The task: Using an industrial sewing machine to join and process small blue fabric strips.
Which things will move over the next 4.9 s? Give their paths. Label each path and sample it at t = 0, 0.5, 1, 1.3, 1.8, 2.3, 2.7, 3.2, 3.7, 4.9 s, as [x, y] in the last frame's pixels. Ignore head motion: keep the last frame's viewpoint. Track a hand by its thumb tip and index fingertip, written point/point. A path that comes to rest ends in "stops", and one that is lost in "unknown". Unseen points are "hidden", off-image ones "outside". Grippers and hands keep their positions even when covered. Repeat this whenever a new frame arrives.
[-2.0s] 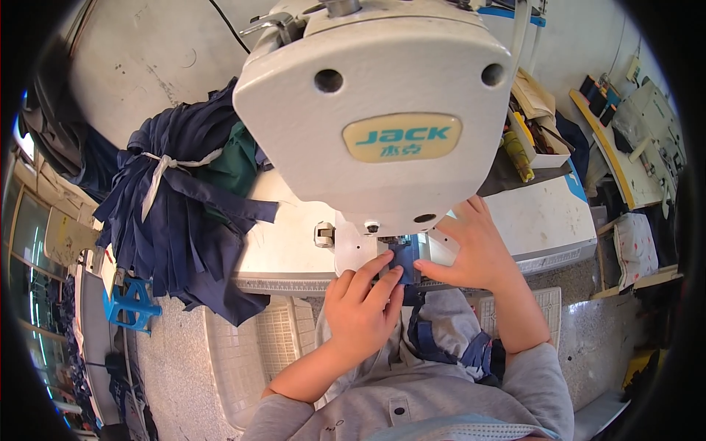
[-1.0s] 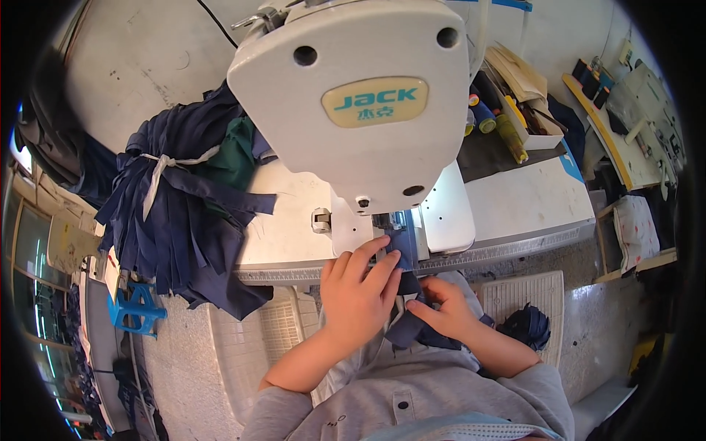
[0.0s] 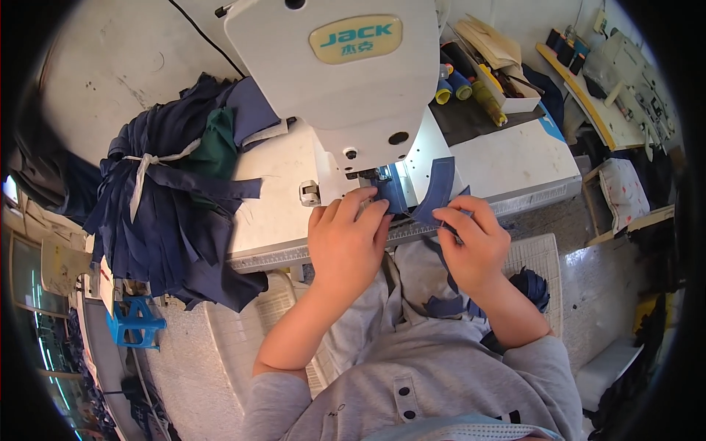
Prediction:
small blue fabric strip: [392, 195] [375, 194] [323, 203] [320, 202] [320, 202] [321, 202] [321, 203] [322, 203] [325, 204] [328, 205]
small blue fabric strip: [437, 193] [413, 192] [387, 202] [387, 202] [388, 201] stops
small blue fabric strip: hidden hidden hidden hidden hidden hidden hidden hidden [413, 250] [431, 196]
left hand: [383, 218]/[382, 205] [379, 223]/[378, 216] [379, 233]/[384, 211] [377, 225]/[380, 212] [377, 226]/[381, 213] [378, 225]/[381, 213] [378, 228]/[383, 215] [382, 231]/[384, 216] [387, 235]/[385, 219] [382, 227]/[391, 209]
right hand: [440, 223]/[436, 210] [432, 224]/[429, 208] [408, 221]/[405, 205] [404, 226]/[403, 204] [404, 222]/[404, 203] [407, 221]/[405, 203] [408, 222]/[407, 203] [404, 225]/[405, 204] [408, 265]/[421, 252] [440, 232]/[440, 214]

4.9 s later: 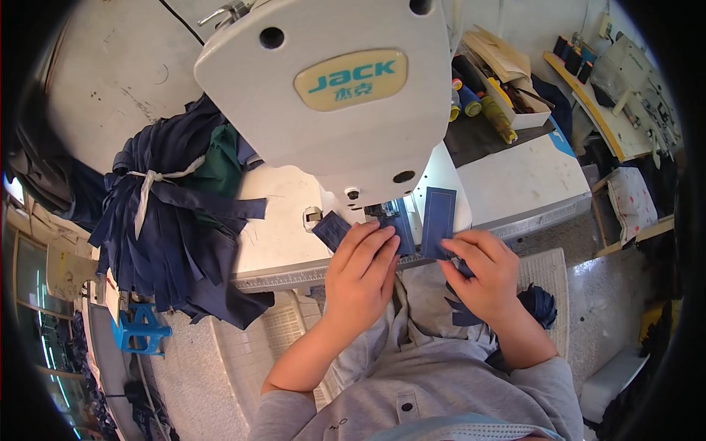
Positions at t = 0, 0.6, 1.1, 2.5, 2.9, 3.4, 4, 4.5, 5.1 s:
small blue fabric strip: [399, 229] [397, 224] [394, 224] [339, 219] stops
small blue fabric strip: [438, 223] [436, 214] [432, 215] [393, 227] [392, 228] [395, 228] [395, 232] stops
left hand: [388, 254]/[397, 237] [394, 253]/[402, 234] [393, 249]/[396, 235] [386, 253]/[381, 240] [384, 253]/[382, 240] [382, 254]/[382, 242] [383, 258]/[382, 243] [383, 257]/[382, 243] [386, 261]/[384, 249]
right hand: [447, 259]/[447, 243] [443, 254]/[444, 238] [441, 250]/[440, 238] [411, 252]/[409, 234] [413, 251]/[410, 234] [415, 250]/[410, 234] [413, 252]/[410, 235] [411, 256]/[410, 235] [414, 279]/[425, 268]

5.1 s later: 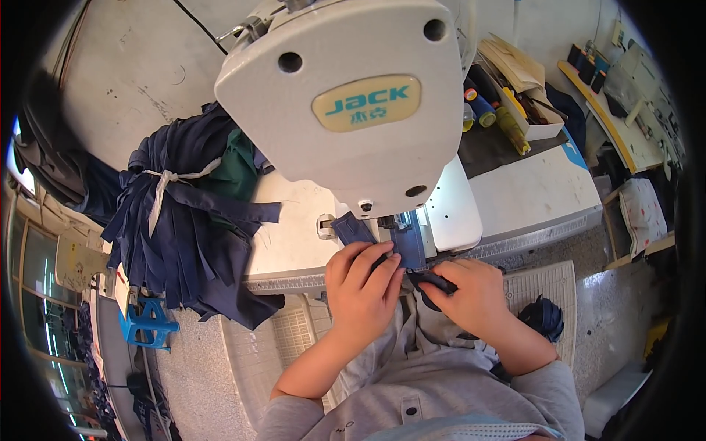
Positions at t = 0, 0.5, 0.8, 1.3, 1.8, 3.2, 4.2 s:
small blue fabric strip: [353, 230] [353, 233] [352, 232] [333, 258] [333, 259] hidden hidden
small blue fabric strip: [409, 243] [409, 246] [408, 243] [407, 237] [405, 236] [335, 240] [335, 241]
small blue fabric strip: [432, 281] [466, 266] [459, 237] [450, 235] [447, 229] [405, 238] [406, 239]
left hand: [396, 270]/[395, 258] [395, 273]/[396, 263] [393, 270]/[394, 260] [395, 264]/[404, 249] [399, 263]/[410, 244] [390, 260]/[391, 250] [393, 262]/[392, 250]
right hand: [423, 289]/[434, 277] [457, 285]/[456, 270] [459, 273]/[455, 256] [457, 273]/[456, 255] [456, 268]/[452, 250] [420, 268]/[419, 241] [421, 266]/[420, 241]

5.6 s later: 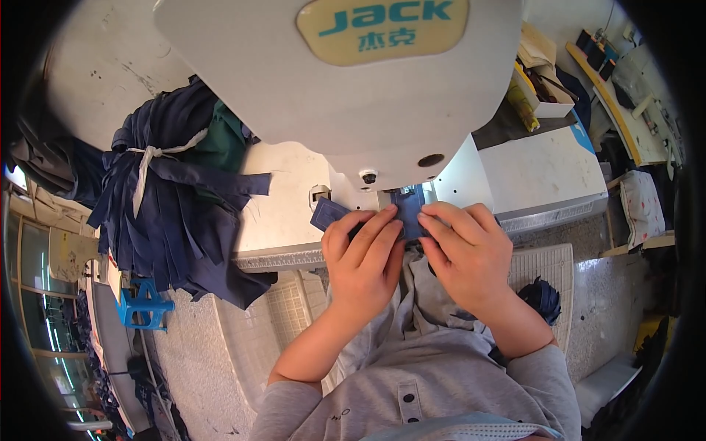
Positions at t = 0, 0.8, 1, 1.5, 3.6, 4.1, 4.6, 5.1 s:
small blue fabric strip: [409, 214] [413, 221] [411, 223] [408, 222] [347, 199] stops
small blue fabric strip: hidden [435, 267] [453, 267] [448, 251] [403, 207] [405, 211] stops
right hand: [427, 242]/[426, 217] [441, 270]/[447, 245] [448, 276]/[448, 246] [444, 257]/[433, 243] [425, 245]/[417, 219] [420, 243]/[422, 210] stops

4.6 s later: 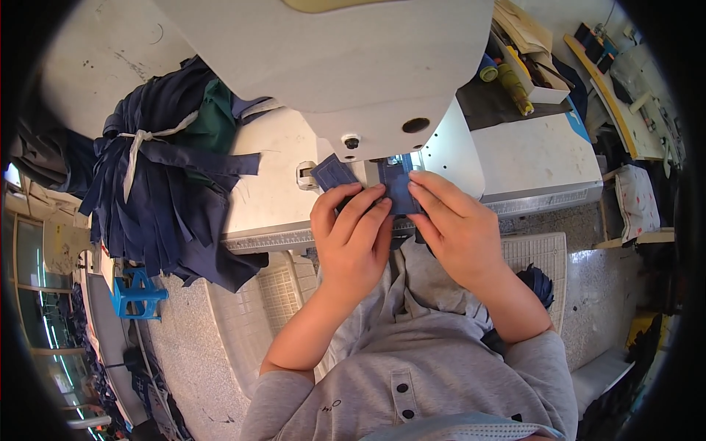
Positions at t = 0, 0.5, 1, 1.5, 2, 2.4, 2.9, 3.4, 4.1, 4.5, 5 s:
small blue fabric strip: hidden hidden hidden hidden hidden hidden [416, 240] [439, 248] [450, 189] [451, 179] [448, 176]
right hand: [414, 220]/[415, 186] [413, 220]/[413, 185] [414, 219]/[413, 185] [413, 219]/[413, 183] [414, 219]/[413, 185] [412, 220]/[413, 186] [406, 247]/[424, 231] [423, 252]/[430, 243] [458, 225]/[455, 210] [450, 226]/[452, 210] [449, 219]/[452, 204]

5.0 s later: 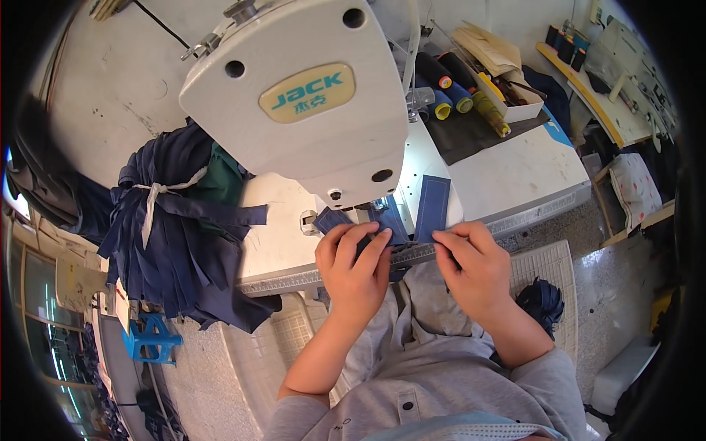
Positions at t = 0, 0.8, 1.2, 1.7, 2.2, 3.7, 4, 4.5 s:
small blue fabric strip: [390, 223] [326, 228] [326, 225] [327, 226] [328, 227] [328, 235] stops
small blue fabric strip: [431, 209] [388, 225] [385, 227] [386, 228] [388, 227] [392, 237] [391, 233] [389, 227]
small blue fabric strip: hidden hidden hidden hidden hidden [421, 274] [443, 252] [427, 218]
left hand: [381, 248]/[386, 233] [372, 256]/[381, 244] [377, 250]/[379, 241] [376, 251]/[380, 245] [377, 253]/[381, 245] [384, 263]/[383, 256] [383, 260]/[382, 252] [379, 256]/[387, 240]
right hand: [437, 248]/[437, 233] [404, 247]/[401, 236] [404, 248]/[400, 232] [404, 248]/[400, 235] [406, 248]/[402, 235] [408, 291]/[414, 268] [449, 266]/[447, 245] [441, 258]/[438, 239]

